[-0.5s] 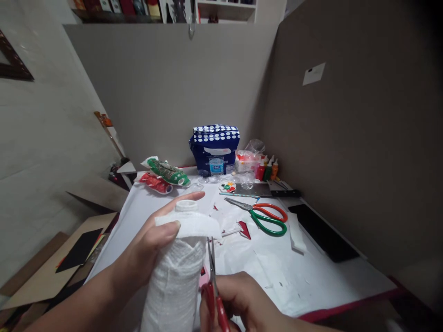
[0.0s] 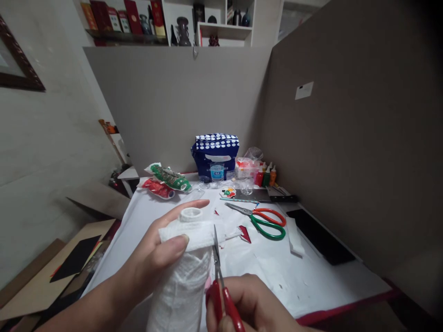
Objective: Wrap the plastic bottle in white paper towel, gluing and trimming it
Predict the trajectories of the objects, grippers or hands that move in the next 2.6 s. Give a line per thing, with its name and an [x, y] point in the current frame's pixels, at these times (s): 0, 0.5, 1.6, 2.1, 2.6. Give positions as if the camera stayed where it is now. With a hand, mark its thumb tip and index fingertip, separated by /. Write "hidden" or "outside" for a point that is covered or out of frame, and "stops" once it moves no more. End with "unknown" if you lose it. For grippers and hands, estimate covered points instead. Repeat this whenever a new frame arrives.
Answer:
plastic bottle wrapped in white paper towel: [179, 290] [183, 290] hidden [193, 261] [191, 277]
folded white paper towel strip: [192, 235] [193, 239] hidden [199, 225] [203, 239]
small red-handled scissors: [220, 279] hidden [256, 221] hidden hidden

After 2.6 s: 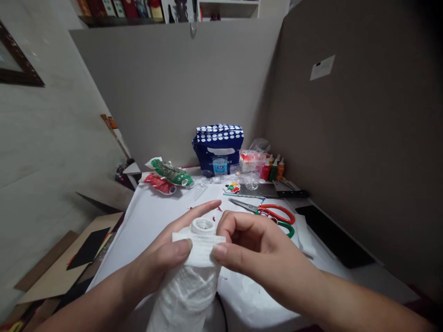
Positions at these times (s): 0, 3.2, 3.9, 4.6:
plastic bottle wrapped in white paper towel: [183, 297] outside [209, 241] [196, 253]
folded white paper towel strip: [199, 250] [133, 258] [204, 256] [183, 276]
left hand: [198, 238]/[220, 203] [123, 238]/[149, 176] unknown
right hand: [205, 260]/[228, 254] outside/[159, 245] [219, 255]/[196, 267] [213, 272]/[176, 280]

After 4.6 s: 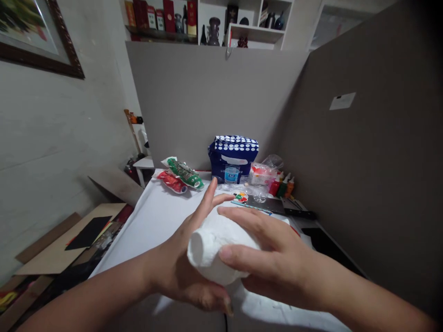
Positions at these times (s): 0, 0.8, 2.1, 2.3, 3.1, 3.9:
plastic bottle wrapped in white paper towel: [228, 242] [239, 246] [235, 221] [238, 211] [195, 166] [163, 155]
folded white paper towel strip: [217, 258] [219, 269] [215, 243] [212, 239] [195, 205] [183, 183]
pink hot glue gun: [208, 264] [208, 264] [208, 264] [208, 264] [205, 251] [235, 217]
left hand: [233, 317]/[212, 179] [209, 282]/[249, 235] [208, 261]/[229, 256] [205, 257]/[229, 249] [192, 195]/[206, 185] [179, 177]/[185, 168]
right hand: [238, 262]/[218, 257] [231, 294]/[209, 292] [231, 250]/[207, 261] [232, 245]/[208, 251] [201, 283]/[211, 285] [233, 231]/[224, 222]

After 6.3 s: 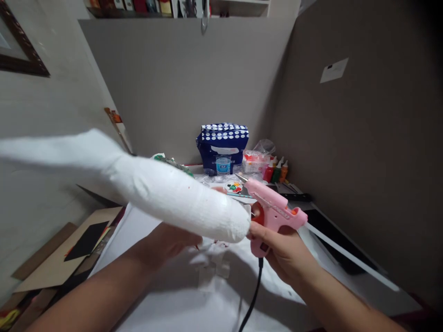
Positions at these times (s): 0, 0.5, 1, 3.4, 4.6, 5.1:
plastic bottle wrapped in white paper towel: [156, 187] [175, 274] [165, 266] [176, 296] [174, 288] [174, 287]
folded white paper towel strip: [244, 221] [242, 250] [236, 246] [219, 249] [214, 237] [213, 239]
pink hot glue gun: [271, 210] [272, 238] [262, 234] hidden [281, 274] [282, 269]
left hand: [210, 241]/[223, 197] [211, 218]/[228, 235] [224, 231]/[242, 246] [230, 277]/[238, 253] [225, 261]/[233, 244] [226, 263]/[233, 247]
right hand: [247, 221]/[249, 211] [253, 253]/[240, 231] [242, 248]/[233, 226] unknown

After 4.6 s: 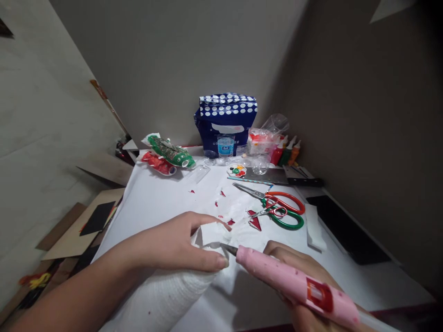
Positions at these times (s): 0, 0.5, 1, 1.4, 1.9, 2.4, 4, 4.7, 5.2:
plastic bottle wrapped in white paper towel: [166, 297] [166, 296] [166, 296] [165, 294] [162, 296] [164, 299] [167, 303] stops
folded white paper towel strip: [213, 234] [212, 236] [212, 235] [209, 233] [212, 238] [215, 241] [217, 253] [215, 262] [217, 263]
pink hot glue gun: [294, 284] [293, 273] [292, 264] [273, 249] [258, 230] stops
left hand: [226, 266]/[235, 241] [227, 268]/[235, 244] [224, 268]/[237, 233] [223, 264]/[233, 229] [227, 273]/[234, 247] [227, 275]/[231, 251] [228, 300]/[229, 256] [213, 319]/[230, 258] [210, 319]/[228, 263]

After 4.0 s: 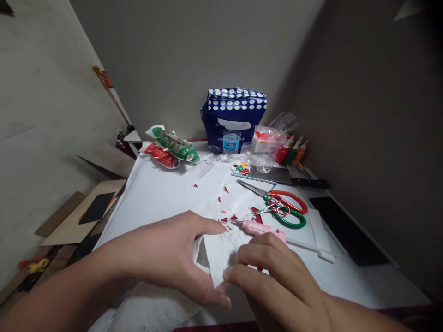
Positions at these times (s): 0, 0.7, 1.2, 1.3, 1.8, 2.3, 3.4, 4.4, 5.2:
plastic bottle wrapped in white paper towel: [163, 306] [164, 308] [162, 310] [162, 309] [162, 305] [195, 316] [163, 302] [153, 291] [147, 284]
folded white paper towel strip: [219, 255] [216, 265] [218, 266] [218, 266] [222, 268] [240, 301] [216, 234] [213, 219] [208, 206]
left hand: [229, 308]/[231, 258] [212, 329]/[232, 261] [209, 328]/[230, 266] [212, 331]/[232, 269] outside/[240, 249] outside/[249, 296] [230, 261]/[227, 251] [225, 243]/[232, 215] [205, 232]/[224, 203]
right hand: [242, 283]/[226, 279] [236, 305]/[229, 270] [287, 287]/[286, 307] [282, 267]/[280, 293] [229, 272]/[235, 227] [261, 327]/[267, 269] [215, 224]/[217, 196] [226, 218]/[224, 188] [269, 194]/[269, 189]

